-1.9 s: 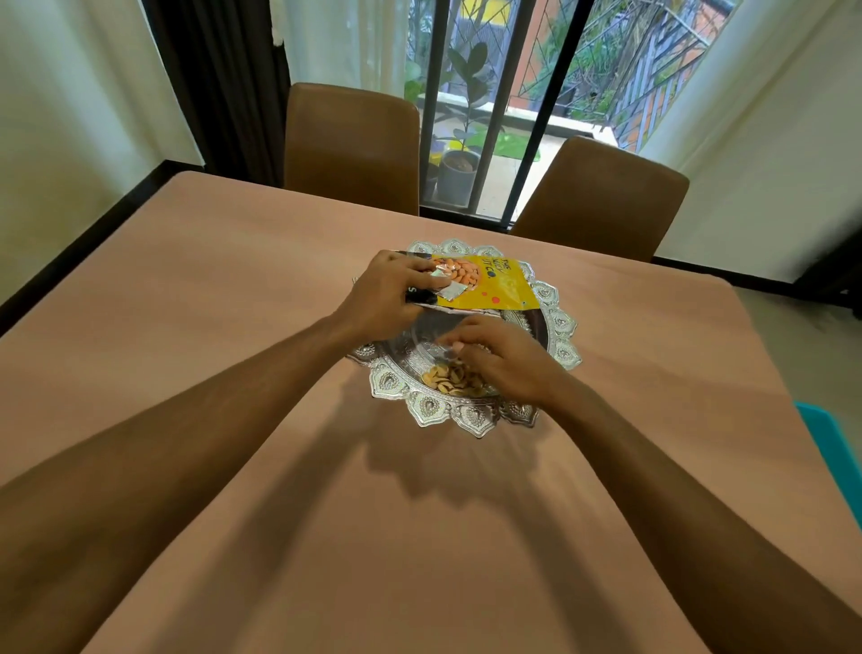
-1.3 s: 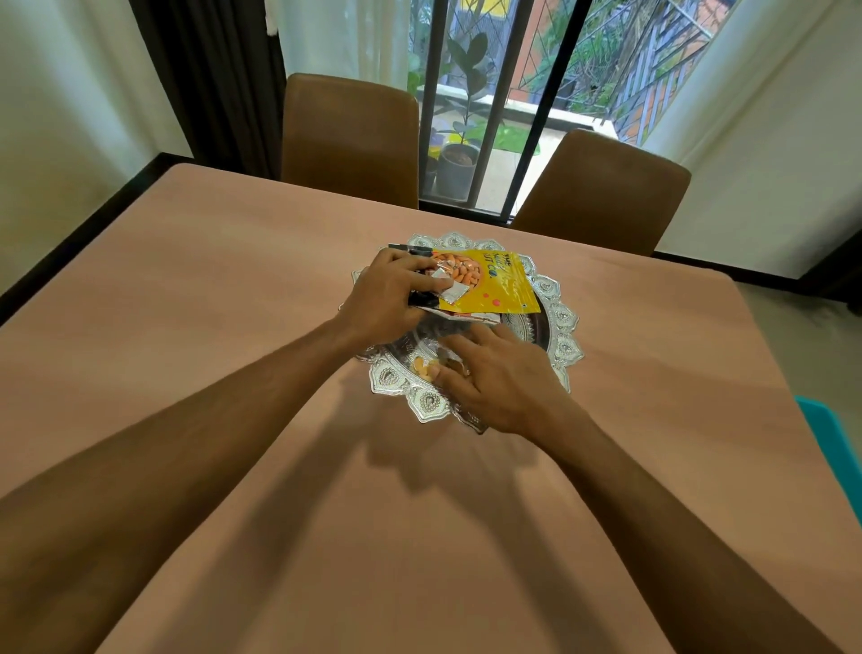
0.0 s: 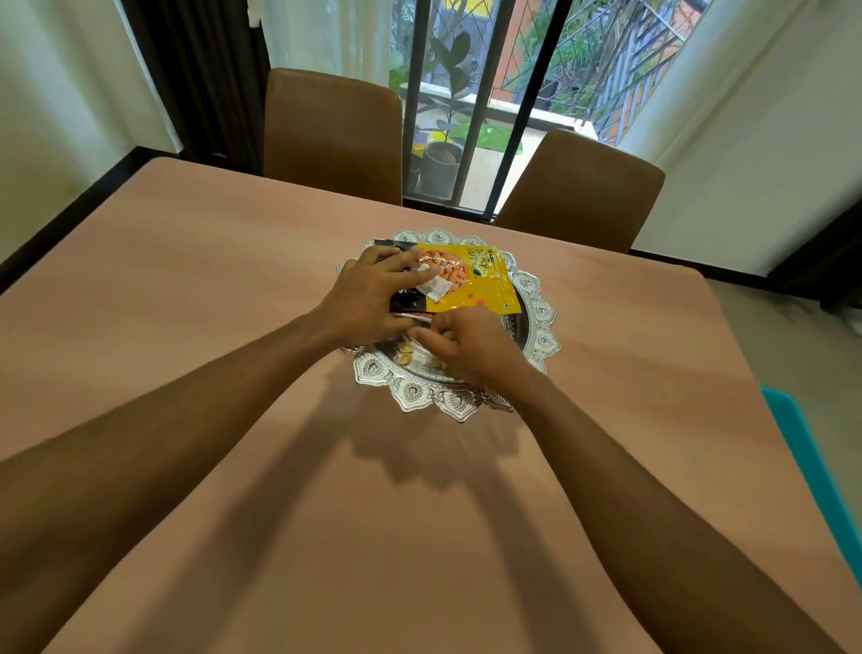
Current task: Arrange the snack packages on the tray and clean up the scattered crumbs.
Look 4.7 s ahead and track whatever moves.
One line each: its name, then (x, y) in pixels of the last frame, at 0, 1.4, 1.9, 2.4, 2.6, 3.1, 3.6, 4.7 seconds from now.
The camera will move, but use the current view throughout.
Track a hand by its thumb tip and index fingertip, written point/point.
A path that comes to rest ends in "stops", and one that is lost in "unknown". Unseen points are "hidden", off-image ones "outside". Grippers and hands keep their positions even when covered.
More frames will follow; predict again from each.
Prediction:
handful of nut shell crumbs: (405, 353) (363, 351) (323, 361) (316, 373) (318, 374) (326, 378) (332, 377) hidden
left hand: (428, 319)/(433, 270) (363, 319)/(380, 318) (343, 347)/(327, 351) (336, 353)/(320, 360) (337, 356)/(322, 361) (342, 353)/(332, 365) (348, 350)/(339, 361) (361, 332)/(394, 340)
right hand: (414, 331)/(439, 354) (407, 278)/(408, 307) (422, 350)/(431, 379) (398, 362)/(393, 362) (430, 369)/(427, 376) (410, 364)/(428, 382) (410, 352)/(439, 378) (337, 349)/(368, 381)

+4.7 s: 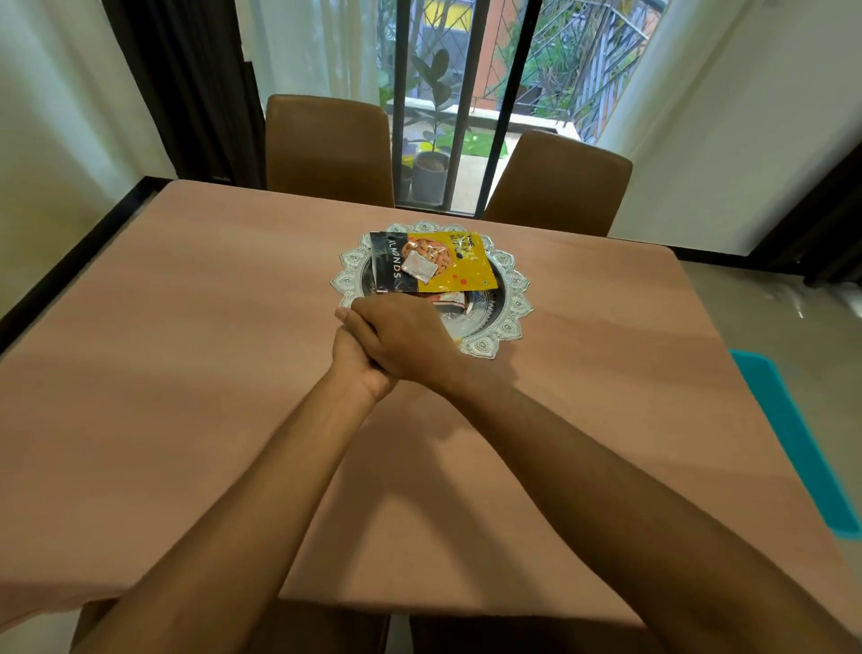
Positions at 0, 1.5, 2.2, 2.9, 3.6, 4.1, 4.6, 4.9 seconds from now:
handful of nut shell crumbs: hidden (361, 353) (414, 444) (450, 481) (432, 490) hidden hidden hidden
single nut shell crumb: hidden (511, 500) (512, 510) (518, 517) hidden hidden hidden hidden
left hand: (363, 298)/(390, 301) (371, 331)/(376, 327) (419, 423)/(432, 424) (454, 460)/(474, 459) (440, 466)/(461, 460) (386, 415)/(371, 412) (416, 280)/(399, 304) (421, 292)/(403, 309)
right hand: (344, 307)/(371, 332) (444, 347)/(441, 347) (510, 510)/(513, 512) (514, 521)/(514, 513) (460, 493)/(451, 486) (460, 317)/(452, 318) (458, 333)/(449, 342) (456, 331)/(440, 337)

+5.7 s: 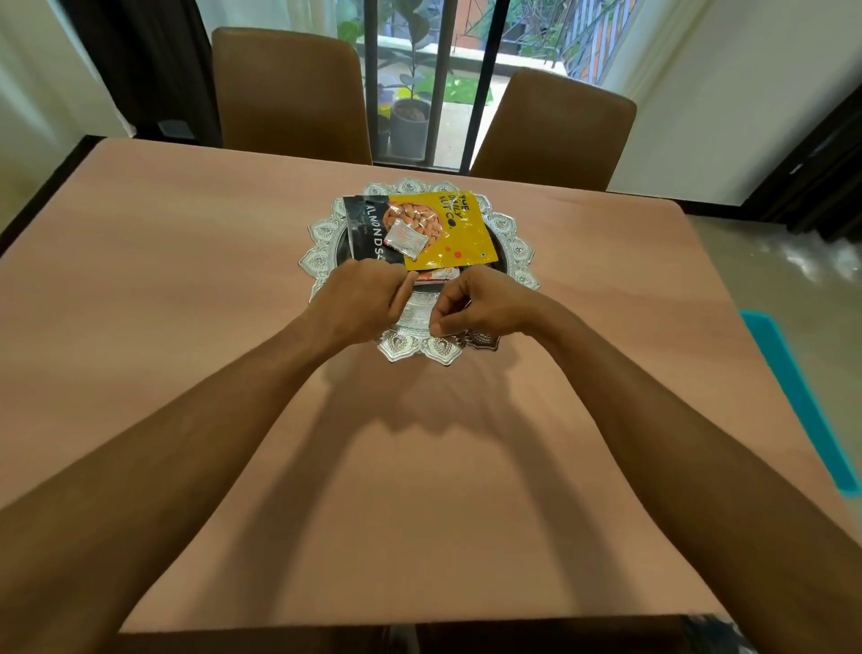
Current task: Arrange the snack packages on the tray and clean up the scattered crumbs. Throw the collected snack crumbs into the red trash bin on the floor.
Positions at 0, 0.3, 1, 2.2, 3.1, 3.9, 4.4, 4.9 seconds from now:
handful of nut shell crumbs: hidden hidden hidden outside outside (79, 370) (70, 367) (70, 367)
left hand: (412, 275)/(390, 297) (411, 274)/(388, 294) outside outside outside (78, 366)/(82, 372) (52, 358)/(33, 363) outside
right hand: (435, 331)/(434, 329) (446, 309)/(448, 312) outside outside outside (104, 383)/(104, 385) (91, 370)/(81, 371) (2, 303)/outside

